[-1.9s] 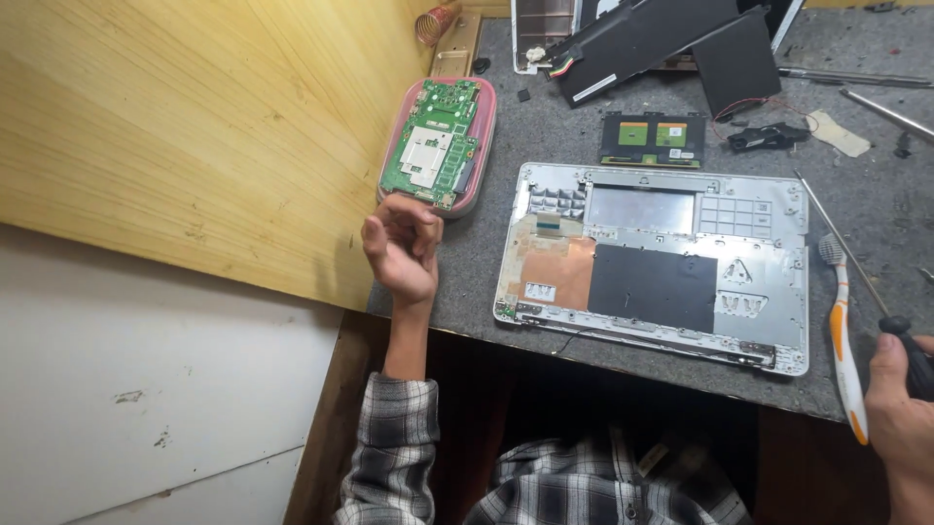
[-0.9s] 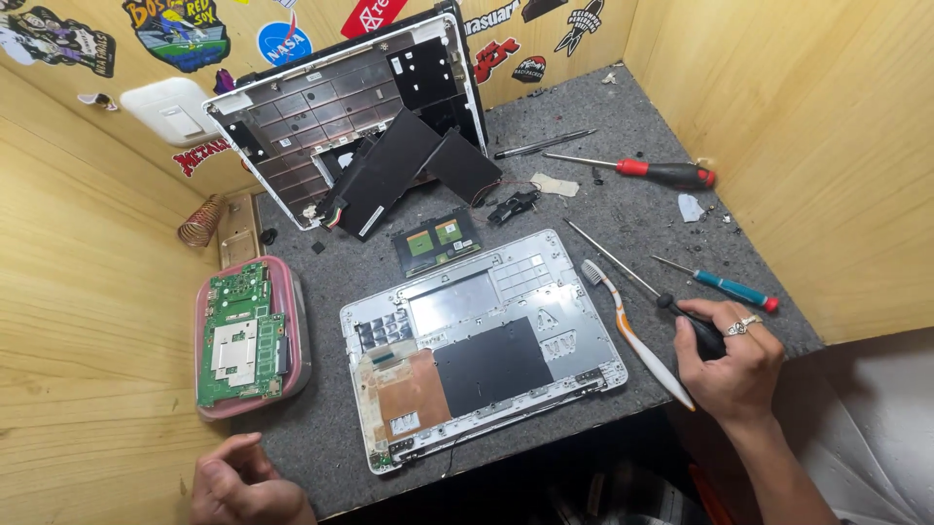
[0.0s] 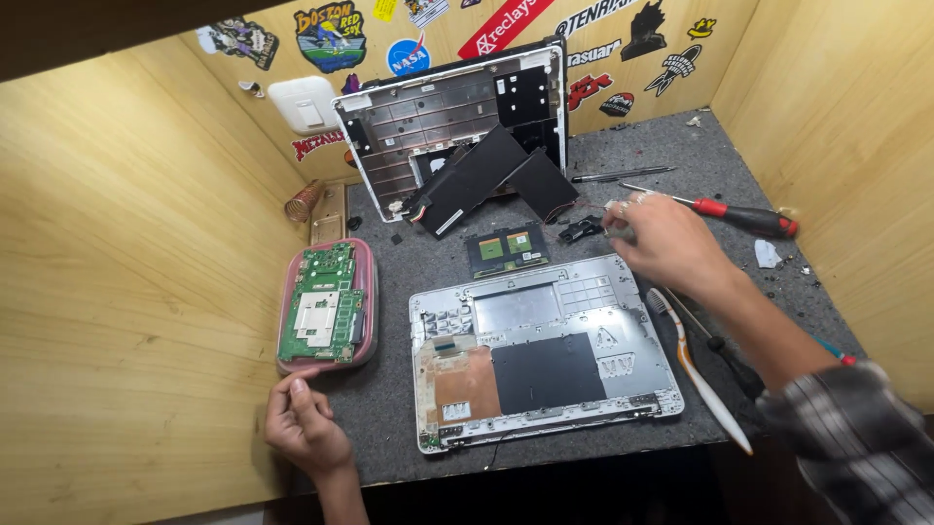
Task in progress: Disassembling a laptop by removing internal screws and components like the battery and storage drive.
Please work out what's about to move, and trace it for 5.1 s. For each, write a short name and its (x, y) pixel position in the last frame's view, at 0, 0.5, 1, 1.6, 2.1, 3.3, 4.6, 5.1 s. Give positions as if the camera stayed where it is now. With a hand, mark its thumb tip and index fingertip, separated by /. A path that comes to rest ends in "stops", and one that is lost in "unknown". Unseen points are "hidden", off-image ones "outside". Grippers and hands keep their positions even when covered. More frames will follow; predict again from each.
black wired laptop speaker: (587, 226) (593, 191) (586, 235) (567, 257) (579, 234) (620, 318) (609, 262) (608, 258)
black wired laptop speaker: (572, 233) (586, 187) (583, 258) (561, 261) (551, 283) (489, 285) (432, 292) (433, 299)
left hand: (295, 383)/(316, 374) (300, 377)/(322, 370) (565, 295)/(543, 273) (575, 269)/(558, 249) (547, 275)/(538, 256) (477, 287)/(478, 268) (422, 292)/(433, 272) (414, 305)/(430, 295)
right hand: (616, 241)/(607, 230) (602, 206)/(594, 197) (598, 254)/(570, 249) (579, 275)/(562, 260) (599, 227)/(574, 218) (644, 312)/(605, 300) (628, 271)/(622, 254) (628, 268)/(623, 251)

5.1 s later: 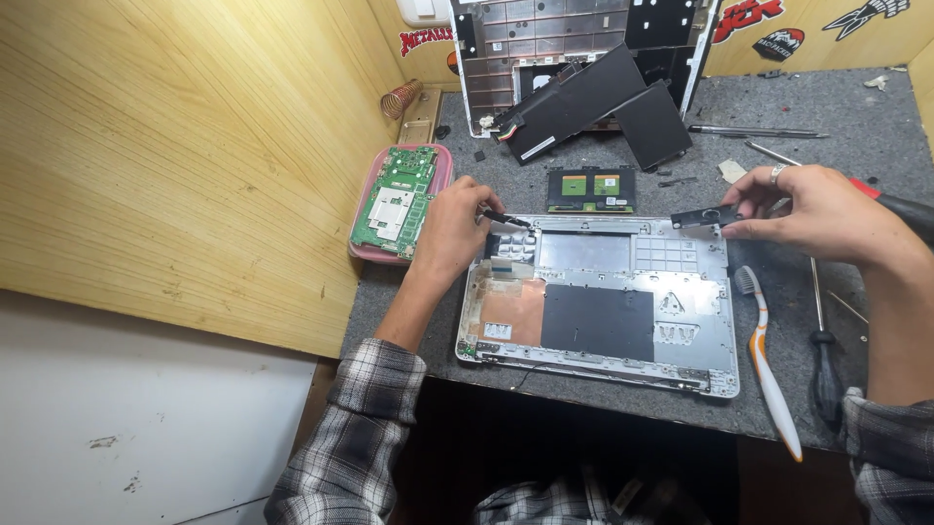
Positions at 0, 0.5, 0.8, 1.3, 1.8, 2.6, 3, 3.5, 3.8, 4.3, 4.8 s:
black wired laptop speaker: (705, 217) (700, 220) (698, 228) (700, 231) (695, 232) (693, 232) (693, 228) (685, 229) (685, 228) (681, 230) (694, 231)
left hand: (483, 220)/(501, 214) (507, 238)/(502, 233) (507, 236)/(515, 208) (506, 228)/(515, 217) (505, 231)/(504, 226) (506, 230)/(510, 222) (508, 230)/(512, 220) (508, 231)/(511, 221) (507, 230)/(512, 220) (632, 226)/(637, 202) (673, 228)/(681, 220)
right hand: (726, 233)/(726, 214) (721, 237)/(722, 216) (714, 249)/(721, 229) (714, 252)/(724, 232) (717, 254)/(719, 232) (716, 251)/(719, 232) (719, 249)/(717, 230) (711, 248)/(710, 225) (725, 248)/(716, 220) (721, 234)/(711, 225) (731, 240)/(721, 226)

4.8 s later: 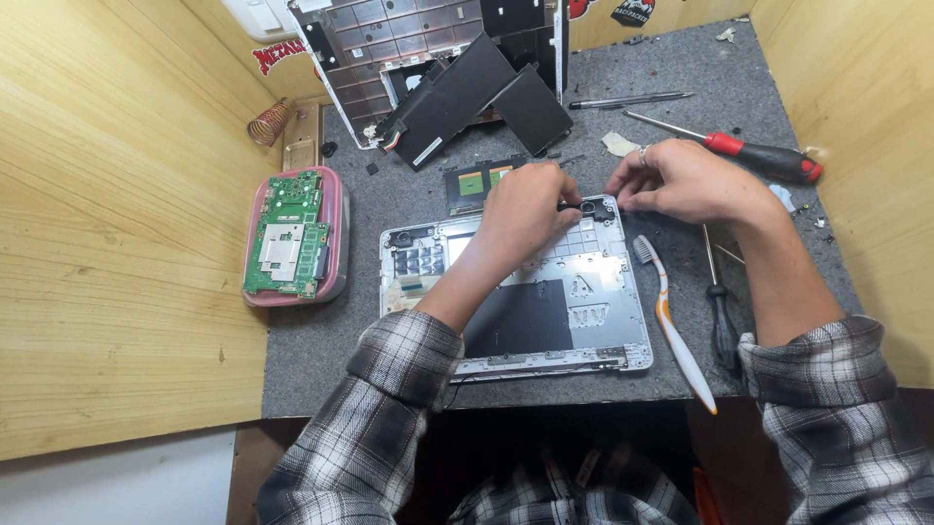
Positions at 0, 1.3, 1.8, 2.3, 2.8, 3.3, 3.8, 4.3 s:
left hand: (569, 213)/(575, 203) (394, 239)/(404, 229) (399, 235)/(411, 233) (396, 248)/(409, 234) (377, 230)/(412, 230) (399, 250)/(413, 234) (380, 335)/(380, 311) (411, 297)/(407, 285)
right hand: (623, 214)/(614, 202) (589, 186)/(600, 187) (589, 189)/(598, 192) (595, 181)/(606, 186) stops

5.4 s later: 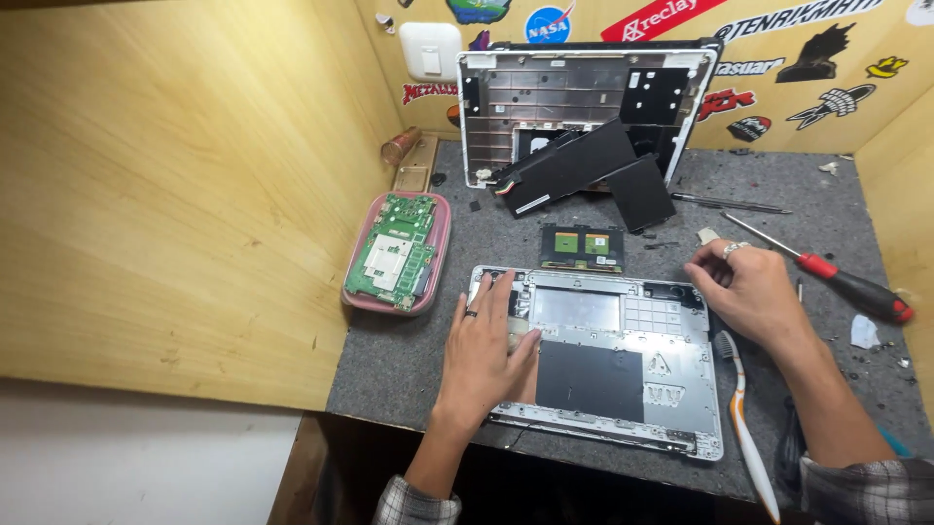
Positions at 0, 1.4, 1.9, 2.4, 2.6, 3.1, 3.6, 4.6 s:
left hand: (541, 331)/(510, 269) (535, 320)/(508, 271) (539, 323)/(519, 272) (560, 309)/(543, 271) (562, 309)/(544, 260) (562, 314)/(548, 270) (561, 313)/(546, 271) (580, 231)/(557, 231)
right hand: (693, 270)/(693, 272) (726, 243)/(727, 250) (696, 262)/(695, 261) (639, 297)/(623, 270) (635, 301)/(622, 277) (646, 288)/(634, 279) (648, 286)/(643, 275) (668, 267)/(664, 263)

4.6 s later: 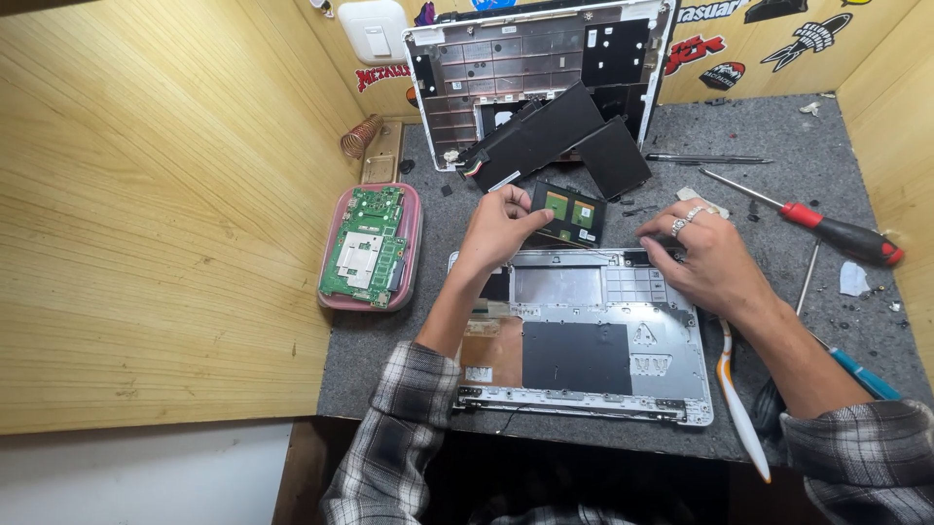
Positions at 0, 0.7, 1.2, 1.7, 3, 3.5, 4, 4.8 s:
touchpad module with green circuit board: (566, 213) (554, 267) (547, 279) (565, 317) (558, 280) (547, 259) (538, 195) (552, 205)
left hand: (550, 211)/(527, 213) (587, 328)/(590, 327) (491, 273)/(468, 290) (504, 309)/(478, 328) (513, 303)/(493, 327) (507, 279)/(486, 303) (516, 195)/(509, 164) (520, 215)/(514, 197)
right hand: (643, 240)/(640, 235) (649, 234)/(649, 239) (650, 238)/(649, 242) (648, 238)/(646, 242) (649, 241)/(648, 245) (647, 240)/(646, 242) (694, 206)/(689, 209) (687, 209)/(682, 213)

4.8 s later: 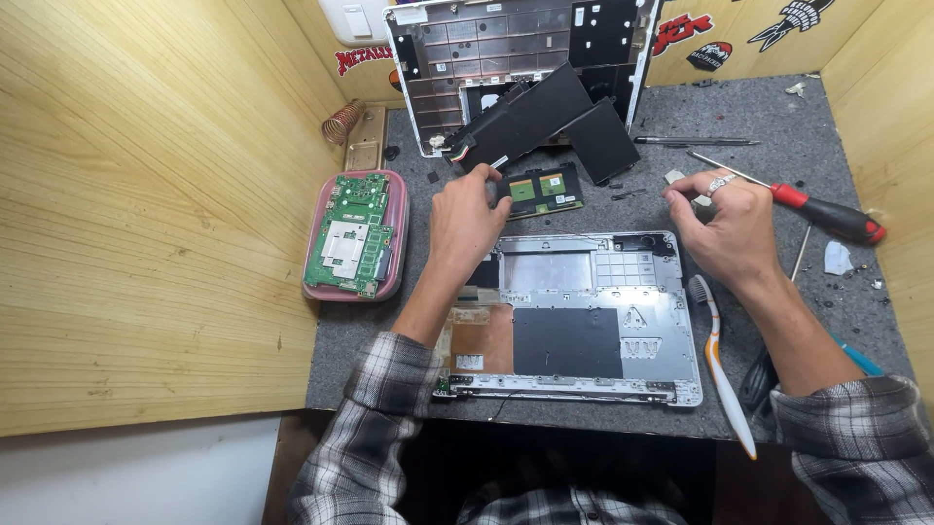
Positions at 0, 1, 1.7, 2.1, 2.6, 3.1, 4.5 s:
left hand: (506, 201)/(499, 183) (540, 258)/(535, 230) (538, 274)/(538, 236) (503, 291)/(486, 236) (463, 313)/(447, 272) (447, 261)/(450, 229) (467, 255)/(474, 240)
right hand: (672, 192)/(668, 196) (723, 168)/(718, 176) (750, 156)/(741, 162) (714, 178)/(708, 186) (655, 232)/(657, 225) (657, 262)/(657, 243) (658, 241)/(658, 240)

